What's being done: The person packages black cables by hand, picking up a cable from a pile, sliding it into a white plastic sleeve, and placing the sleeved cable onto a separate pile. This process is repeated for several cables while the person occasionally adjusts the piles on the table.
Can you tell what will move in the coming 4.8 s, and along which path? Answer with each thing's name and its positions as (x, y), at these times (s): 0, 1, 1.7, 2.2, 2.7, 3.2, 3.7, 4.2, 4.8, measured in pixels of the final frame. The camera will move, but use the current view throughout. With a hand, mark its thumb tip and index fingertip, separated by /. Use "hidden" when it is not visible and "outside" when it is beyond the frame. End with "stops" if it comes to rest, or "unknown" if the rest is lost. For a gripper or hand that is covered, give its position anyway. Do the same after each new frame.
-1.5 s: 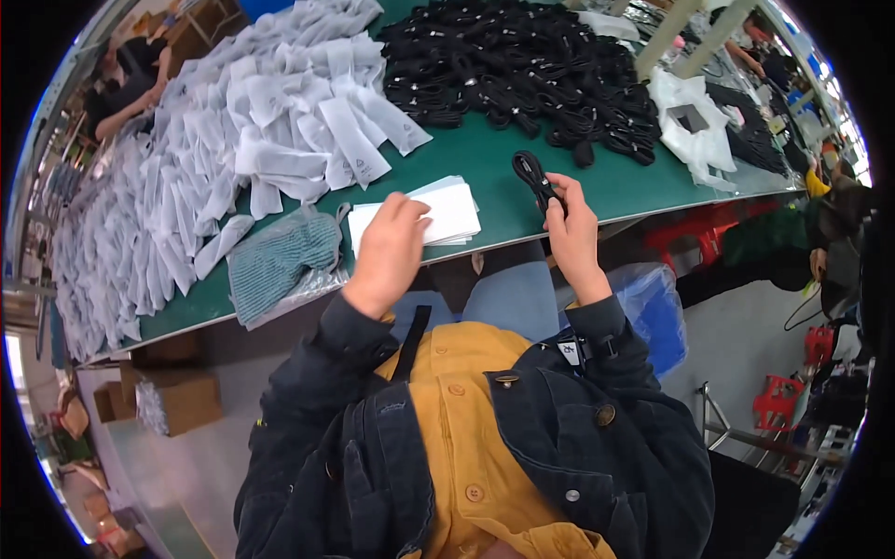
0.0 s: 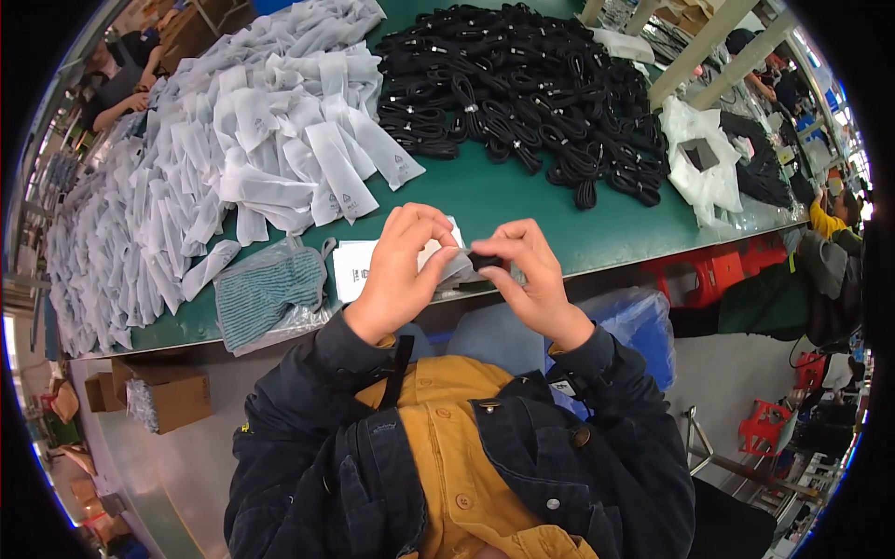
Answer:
white plastic sleeve: (442, 263) (351, 165) hidden hidden hidden hidden hidden hidden hidden
coiled black cable: hidden hidden (471, 161) (504, 207) (500, 210) (502, 212) (503, 211) (512, 212) (476, 260)
left hand: (448, 248)/(445, 243) (335, 186)/(360, 161) (281, 306)/(285, 280) (286, 302)/(286, 285) (438, 264)/(439, 249) (442, 267)/(442, 253) (442, 267)/(440, 257) (443, 255)/(441, 253) (442, 256)/(438, 251)
right hand: (483, 270)/(481, 251) (413, 156)/(402, 121) (474, 176)/(481, 172) (505, 215)/(511, 210) (506, 220)/(513, 214) (507, 223)/(514, 214) (511, 222)/(518, 209) (513, 226)/(522, 209) (491, 271)/(488, 247)

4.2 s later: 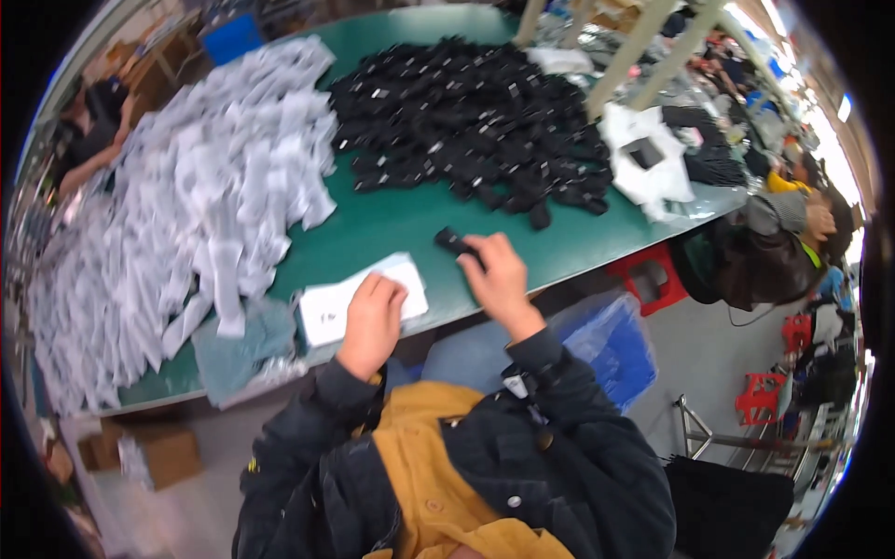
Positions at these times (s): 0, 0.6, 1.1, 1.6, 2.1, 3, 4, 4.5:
coiled black cable: (460, 247) (430, 298) (439, 297) hidden hidden hidden hidden hidden
white plastic sleeve: (361, 302) (360, 304) (377, 289) (297, 195) (295, 209) (295, 209) hidden hidden
coiled black cable: hidden hidden hidden (480, 191) (444, 262) (450, 310) hidden hidden
white plastic sleeve: hidden hidden hidden (361, 306) (357, 305) (370, 283) (330, 174) (305, 196)
coiled black cable: hidden hidden hidden hidden hidden hidden (528, 186) (470, 241)
left hand: (401, 298)/(398, 296) (399, 298)/(395, 295) (408, 294)/(403, 290) (288, 197)/(284, 183) (406, 303)/(401, 296) (407, 310)/(406, 305) (288, 220)/(280, 198) (281, 201)/(277, 181)
right hand: (463, 260)/(468, 243) (446, 306)/(440, 284) (436, 301)/(435, 277) (482, 200)/(473, 187) (469, 251)/(456, 234) (452, 315)/(449, 299) (499, 189)/(506, 172) (475, 251)/(479, 237)

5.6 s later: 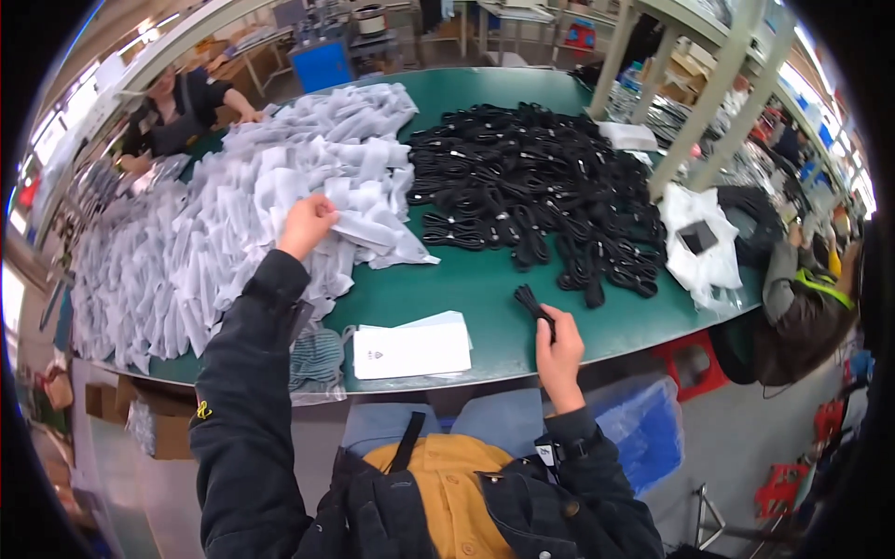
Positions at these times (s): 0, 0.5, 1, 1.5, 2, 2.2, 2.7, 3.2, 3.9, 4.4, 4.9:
coiled black cable: (537, 312) (520, 310) (526, 313) (532, 315) (525, 327) (508, 339) (485, 360) (478, 355) hidden hidden hidden
white plastic sleeve: (411, 351) (411, 351) (411, 351) (411, 351) (405, 349) (407, 349) (404, 349) (427, 334) (368, 252) (362, 281) (362, 281)
coiled black cable: hidden hidden hidden hidden hidden hidden hidden hidden (564, 254) (571, 250) (503, 338)
left hand: (335, 215)/(330, 214) (323, 221)/(318, 221) (333, 197)/(330, 196) (387, 325)/(389, 319) (455, 353)/(456, 344) (457, 354)/(453, 346) (448, 347)/(445, 346) (457, 351)/(457, 348) (373, 271)/(372, 255) (456, 353)/(452, 344) (445, 352)/(439, 350)

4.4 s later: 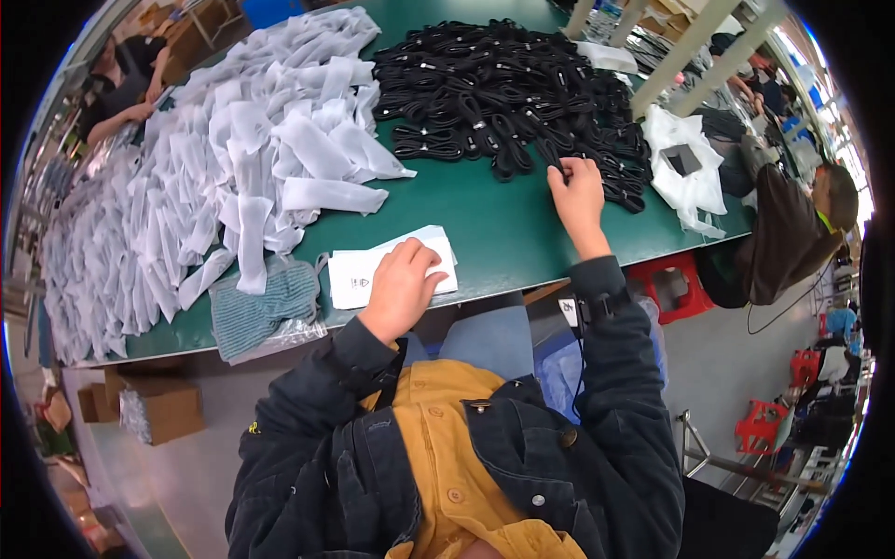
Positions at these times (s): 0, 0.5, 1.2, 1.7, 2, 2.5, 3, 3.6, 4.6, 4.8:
coiled black cable: (555, 162) (490, 254) (463, 286) (474, 294) (457, 256) hidden hidden hidden hidden hidden
white plastic sleeve: (387, 273) (387, 277) (385, 274) (405, 273) (423, 260) (334, 159) (311, 150) (311, 150) (311, 150) hidden
coiled black cable: hidden (580, 191) (580, 191) (580, 191) (580, 191) (580, 191) (530, 213) (473, 270) (442, 245) hidden
white plastic sleeve: hidden hidden hidden hidden hidden (391, 276) (387, 276) (385, 278) (420, 254) (336, 159)
left hand: (440, 274)/(434, 264) (427, 274)/(421, 272) (430, 282)/(432, 275) (439, 278)/(436, 274) (436, 247)/(434, 249) (306, 155)/(308, 141) (438, 276)/(434, 267) (425, 269)/(424, 267) (408, 225)/(405, 216) (313, 147)/(313, 129)
right hand: (551, 171)/(563, 166) (499, 250)/(487, 249) (475, 292)/(463, 270) (467, 296)/(471, 270) (472, 276)/(475, 256) (585, 189)/(566, 163) (530, 228)/(535, 208) (494, 285)/(478, 258) (487, 259)/(481, 234) (559, 191)/(557, 171)

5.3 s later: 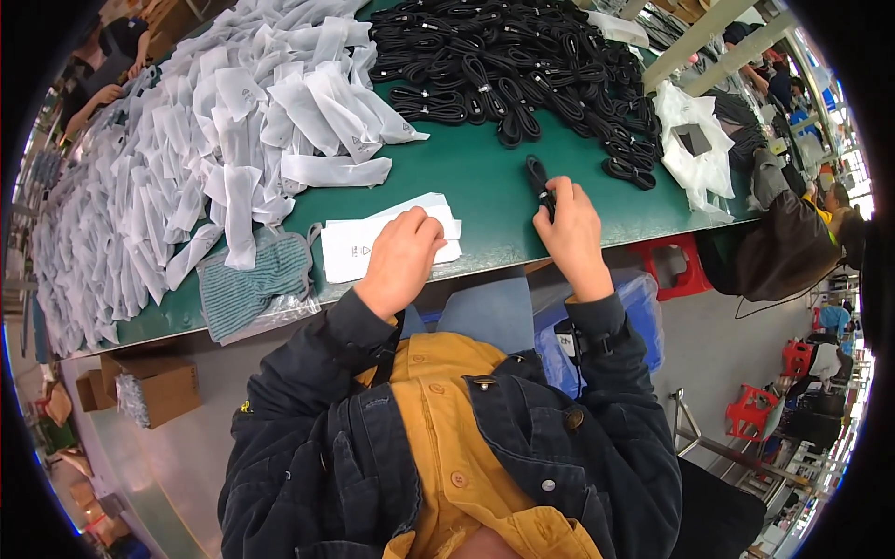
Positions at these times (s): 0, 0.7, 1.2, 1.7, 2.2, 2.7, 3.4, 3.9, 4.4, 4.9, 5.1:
coiled black cable: (541, 189) (494, 233) (484, 243) (481, 251) (484, 275) (482, 266) (499, 240) hidden hidden hidden hidden
white plastic sleeve: (387, 242) (387, 240) (386, 240) (386, 241) (396, 224) (393, 214) (421, 227) (388, 166) (352, 62) stops
left hand: (441, 249)/(435, 237) (435, 243)/(435, 237) (434, 237)/(432, 234) (429, 236)/(427, 235) (431, 241)/(430, 239) (428, 246)/(430, 241) (439, 218)/(435, 218) (359, 114)/(371, 110) (253, 285)/(242, 262) (270, 308)/(263, 292) (260, 297)/(252, 289)
right hand: (545, 199)/(553, 187) (500, 244)/(503, 223) (499, 258)/(495, 230) (494, 262)/(489, 235) (495, 261)/(478, 266) (493, 258)/(466, 268) (480, 250)/(497, 226) (546, 163)/(561, 129) (613, 137)/(635, 124) (567, 128)/(601, 118) (556, 129)/(597, 122)

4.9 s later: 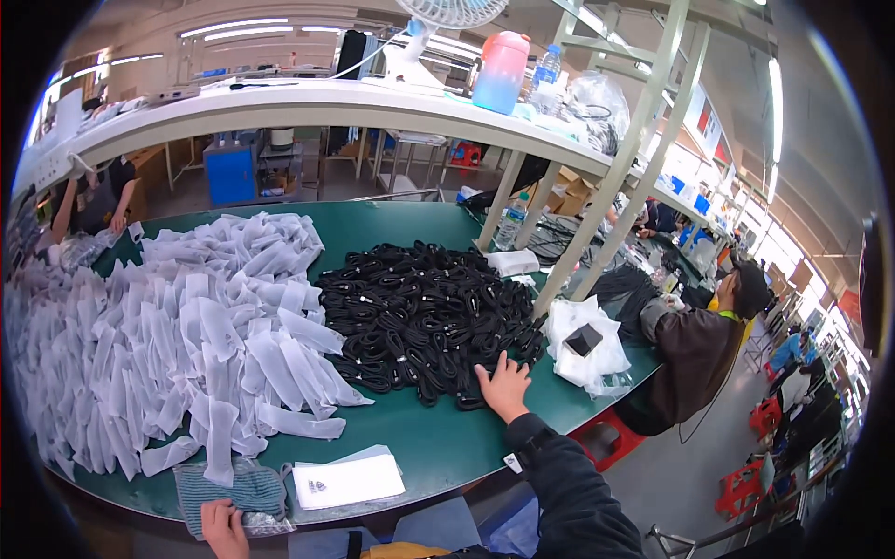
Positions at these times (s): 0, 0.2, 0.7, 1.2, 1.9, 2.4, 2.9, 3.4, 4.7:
coiled black cable: hidden hidden (455, 414) (431, 437) (419, 477) (418, 489) hidden hidden hidden
white plastic sleeve: (348, 481) (348, 481) (346, 474) (342, 479) (341, 479) (347, 468) (310, 408) (263, 381) hidden
coiled black cable: hidden hidden hidden (467, 416) (467, 416) (467, 416) (467, 416) (441, 445) (421, 453)
left hand: (237, 519)/(230, 505) (234, 509)/(227, 501) (375, 481)/(372, 469) (388, 478)/(385, 473) (376, 472)/(372, 468) (389, 484)/(387, 480) (285, 391)/(288, 387) (387, 481)/(382, 472) (352, 481)/(349, 481)
right hand: (477, 369)/(504, 352) (468, 372)/(501, 356) (472, 404)/(478, 387) (445, 451)/(443, 435) (438, 479)/(423, 474) (427, 492)/(417, 478) (448, 432)/(451, 415) (456, 450)/(458, 439) (423, 468)/(421, 450)

